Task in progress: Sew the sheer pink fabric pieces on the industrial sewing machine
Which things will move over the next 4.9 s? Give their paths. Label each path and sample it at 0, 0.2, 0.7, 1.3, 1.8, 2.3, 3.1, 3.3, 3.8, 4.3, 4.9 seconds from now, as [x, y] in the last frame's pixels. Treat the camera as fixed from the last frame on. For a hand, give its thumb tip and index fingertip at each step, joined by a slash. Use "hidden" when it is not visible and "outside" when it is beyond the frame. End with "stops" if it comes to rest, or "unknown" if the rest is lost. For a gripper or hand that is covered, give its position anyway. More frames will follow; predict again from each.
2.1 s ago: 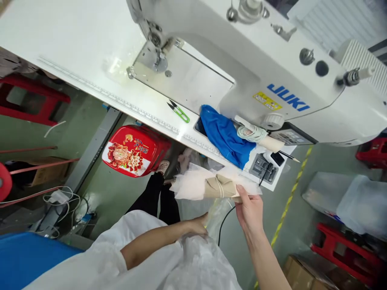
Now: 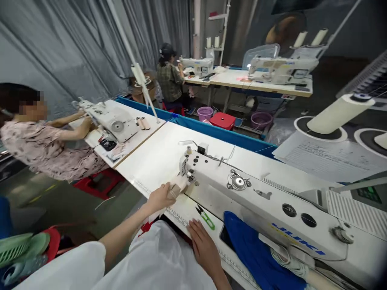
sheer pink fabric bundle in brown paper: [176, 189] [176, 185] [165, 187] [164, 195] [163, 193] [159, 197] [158, 201] [163, 199] [162, 201] [162, 199] [165, 195]
white string tie: [173, 193] [173, 185] [162, 187] [158, 196] [157, 199] [174, 198] [154, 200] [159, 197] [158, 196] [157, 193] [159, 192]
left hand: [174, 197]/[172, 185] [171, 196]/[173, 179] [166, 195]/[171, 181] [166, 202]/[168, 191] [158, 198]/[170, 185] [152, 207]/[168, 196] [156, 202]/[170, 199] [161, 200]/[174, 196] [167, 202]/[176, 196] [166, 203]/[174, 191] [168, 196]/[173, 188]
right hand: [195, 234]/[185, 223] [194, 232]/[185, 220] [172, 211]/[168, 205] [167, 201]/[165, 201] [165, 207]/[168, 205] [182, 195]/[182, 192] [166, 205]/[166, 208] [172, 201]/[171, 204] [169, 197]/[169, 191] [169, 196]/[168, 196] [172, 201]/[169, 196]

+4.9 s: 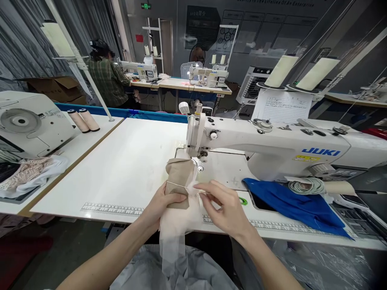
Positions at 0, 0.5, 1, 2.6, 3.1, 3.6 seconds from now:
sheer pink fabric bundle in brown paper: [180, 198] [181, 193] [183, 188] [162, 200] [164, 198] [166, 197]
white string tie: [181, 187] [181, 187] [218, 168] [261, 172] [296, 179] [299, 189]
left hand: [188, 195]/[183, 183] [187, 199]/[185, 174] [180, 205]/[186, 187] [160, 220]/[163, 205] unknown
right hand: [203, 193]/[195, 188] [188, 189]/[190, 196] [219, 164]/[221, 170] [268, 169]/[267, 165] [303, 177]/[295, 173] [245, 189]/[243, 176]

